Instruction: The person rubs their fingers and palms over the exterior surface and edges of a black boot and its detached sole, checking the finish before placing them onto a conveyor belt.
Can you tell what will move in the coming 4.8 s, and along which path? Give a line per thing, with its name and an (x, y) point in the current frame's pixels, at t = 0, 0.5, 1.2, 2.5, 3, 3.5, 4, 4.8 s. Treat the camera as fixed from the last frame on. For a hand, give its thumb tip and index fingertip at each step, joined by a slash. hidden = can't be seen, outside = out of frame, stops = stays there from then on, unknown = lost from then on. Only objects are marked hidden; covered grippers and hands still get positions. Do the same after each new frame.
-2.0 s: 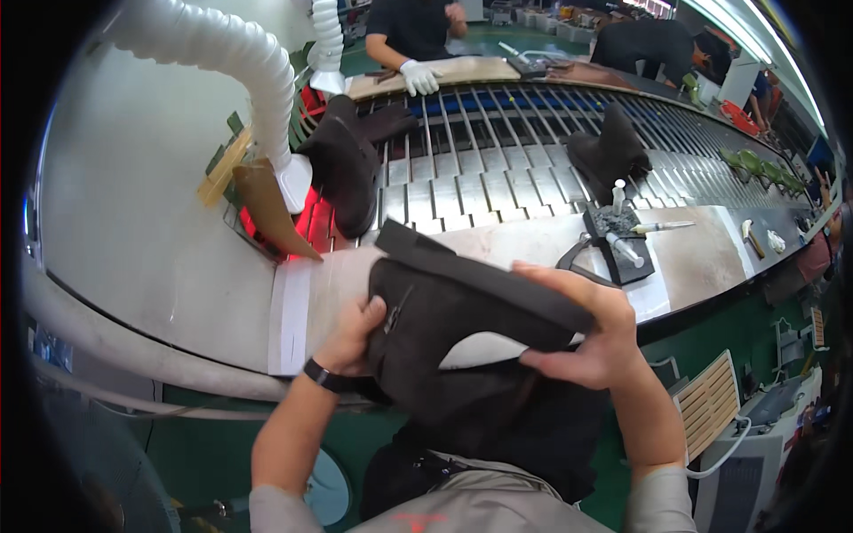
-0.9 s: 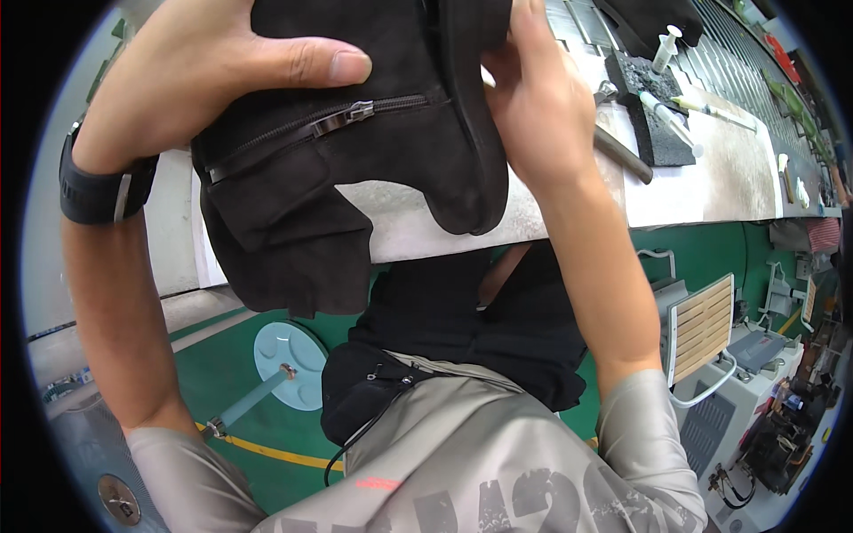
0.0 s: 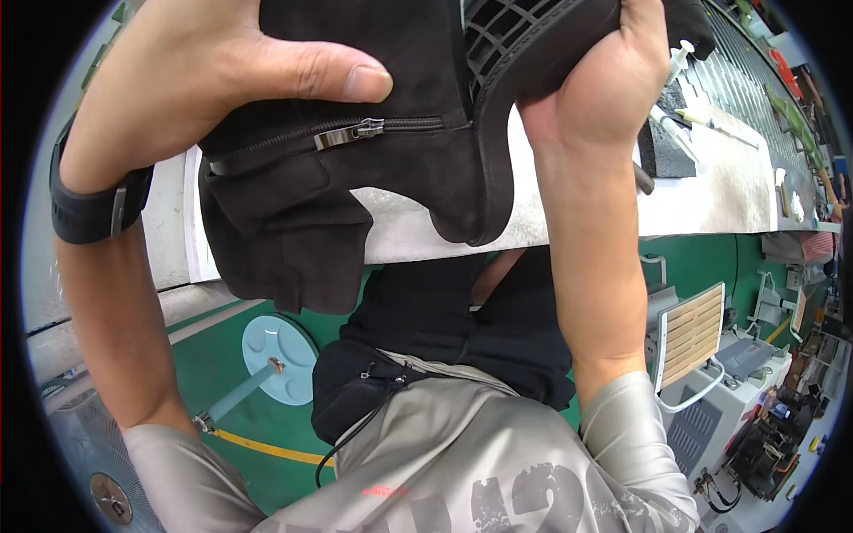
black suede zip boot with sole: (373, 133) (360, 127) (368, 91) (512, 375) (497, 423) (480, 416) (372, 175) (380, 190)
left hand: (377, 87)/outside (364, 78)/outside (373, 109)/outside (487, 411)/(457, 360) (479, 460)/(483, 447) (489, 479)/(500, 461) (363, 254)/(382, 221) (443, 309)/(387, 226)
right hand: outside outside outside (669, 447)/(692, 348) (604, 462)/(631, 456) (616, 521)/(643, 475) (425, 292)/(477, 195) (468, 277)/(427, 241)

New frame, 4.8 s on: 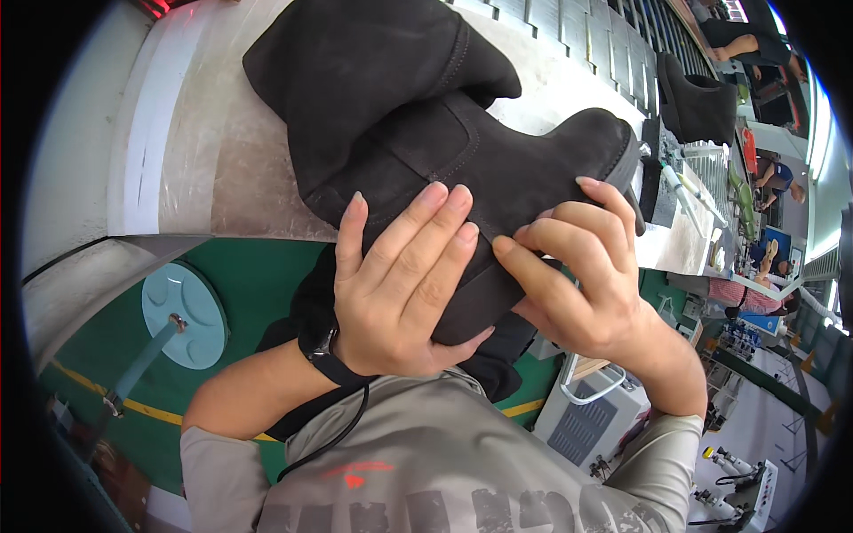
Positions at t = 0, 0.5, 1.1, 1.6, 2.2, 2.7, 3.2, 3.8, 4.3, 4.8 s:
black suede zip boot with sole: (446, 160) (446, 156) (460, 158) (455, 157) (451, 110) (460, 106) (436, 98) (451, 152) (464, 170) (472, 190)
left hand: (482, 311)/(465, 213) (479, 312)/(465, 219) (474, 317)/(515, 258) (537, 320)/(530, 231) (558, 261)/(547, 108) (559, 236)/(545, 113) (564, 196)/(553, 95) (439, 249)/(427, 105) (564, 63)/(499, 75) (544, 67)/(492, 71)
right hand: (524, 285)/(508, 244) (553, 258)/(550, 193) (534, 262)/(554, 223) (546, 223)/(636, 116) (585, 178)/(564, 207) (581, 167)/(585, 175) (565, 46)/(555, 67) (580, 74)/(539, 110) (638, 70)/(586, 60) (558, 54)/(549, 75)

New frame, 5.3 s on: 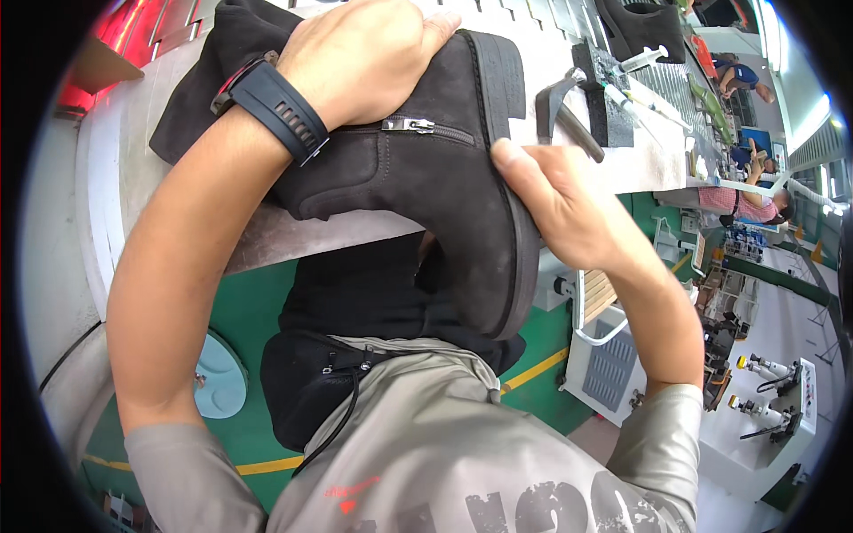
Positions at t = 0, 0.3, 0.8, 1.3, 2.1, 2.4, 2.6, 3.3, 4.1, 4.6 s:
black suede zip boot with sole: (400, 153) (388, 150) (552, 51) (634, 126) (469, 279) (418, 292) (410, 287) (445, 236) outside outside
right hand: (496, 145)/(506, 182) (486, 110)/(510, 134) (752, 82)/outside (746, 164)/(724, 86) (432, 327)/(432, 255) (400, 333)/(391, 264) (403, 336)/(394, 267) (457, 329)/(434, 281) unknown

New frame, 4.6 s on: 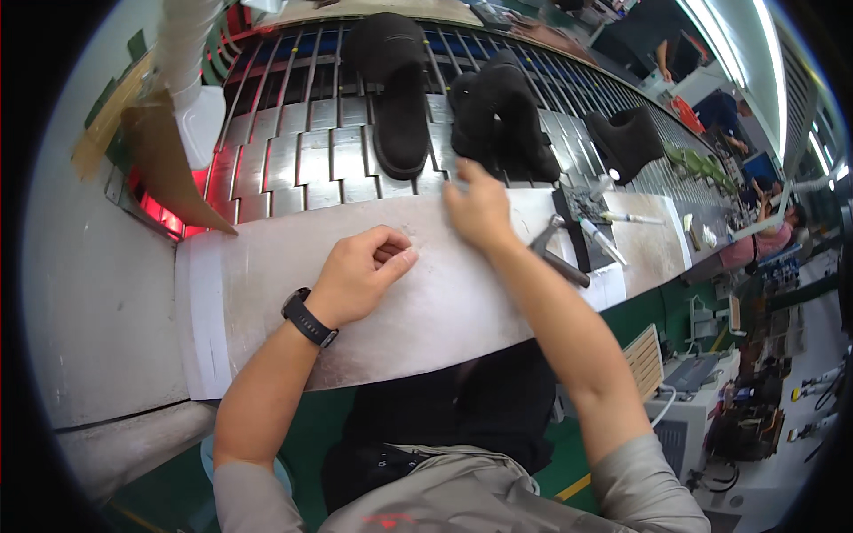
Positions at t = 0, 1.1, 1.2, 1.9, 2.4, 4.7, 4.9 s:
black rubber sole: hidden hidden hidden hidden hidden (406, 261) (382, 282)
left hand: (410, 252)/(404, 245) (466, 430)/(468, 416) (466, 429)/(469, 416) (347, 329)/(338, 337) (346, 329)/(339, 337) (421, 320)/(356, 246) (352, 253)/(310, 202)
right hand: (448, 179)/(460, 164) (421, 448)/(407, 410) (428, 454)/(420, 412) (406, 373)/(414, 372) (418, 347)/(420, 340) (435, 227)/(443, 206) (507, 254)/(519, 233)

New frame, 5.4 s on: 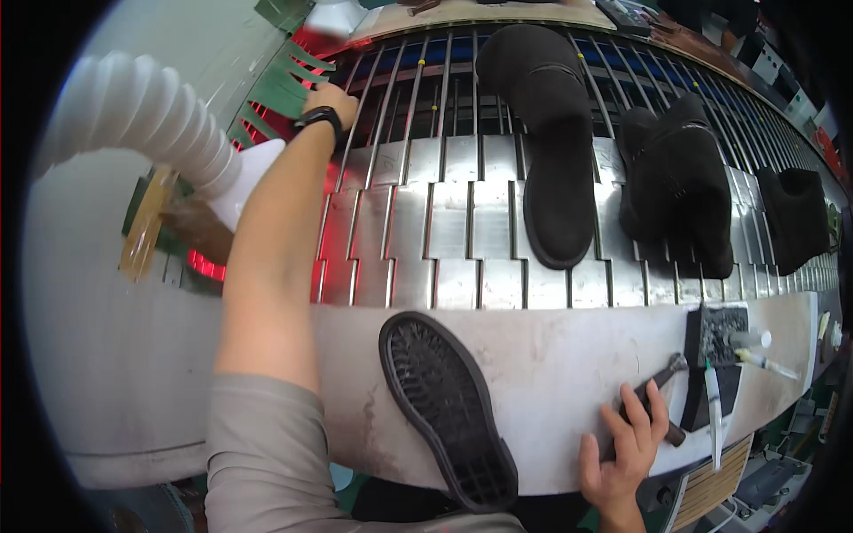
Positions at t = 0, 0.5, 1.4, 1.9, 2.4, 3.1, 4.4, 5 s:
black rubber sole: (446, 406) (446, 406) (446, 406) (446, 406) (446, 406) (483, 415) (488, 519) outside
black suede zip boot upper: hidden (338, 84) outside outside (586, 524) (581, 501) (580, 514) outside
left hand: (348, 95)/(321, 87) (328, 111)/(310, 94) outside/(159, 474) outside/(521, 527) outside/(563, 512) (418, 350)/(450, 326) (425, 488)/(524, 449) outside/(522, 474)
right hand: (589, 438)/(609, 411) (588, 440)/(603, 415) outside/(537, 515) outside outside/(546, 517) (591, 489)/(542, 493) (562, 496)/(541, 482) (548, 532)/(494, 518)

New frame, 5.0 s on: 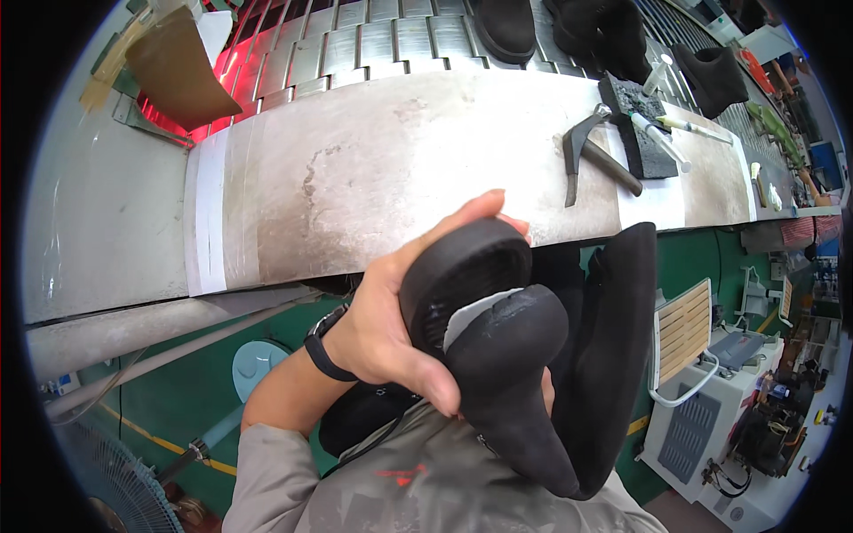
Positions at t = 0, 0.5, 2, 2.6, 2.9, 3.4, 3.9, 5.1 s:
black rubber sole: (453, 273) (469, 281) (476, 279) (480, 280) (526, 273) (510, 261) (504, 255) (464, 267)
black suede zip boot upper: (540, 386) (533, 389) (533, 385) (536, 381) (556, 366) (557, 353) (556, 346) (530, 368)
left hand: (432, 410)/(469, 181) (473, 408)/(515, 207) (480, 399)/(516, 224) (490, 390)/(517, 238) (499, 345)/(500, 226) (504, 325)/(502, 254) (508, 317)/(499, 249) (506, 349)/(469, 280)
right hand: (535, 347)/(463, 349) (538, 343)/(470, 333) (527, 346)/(468, 333) (516, 346)/(465, 342) (479, 347)/(457, 367) unknown

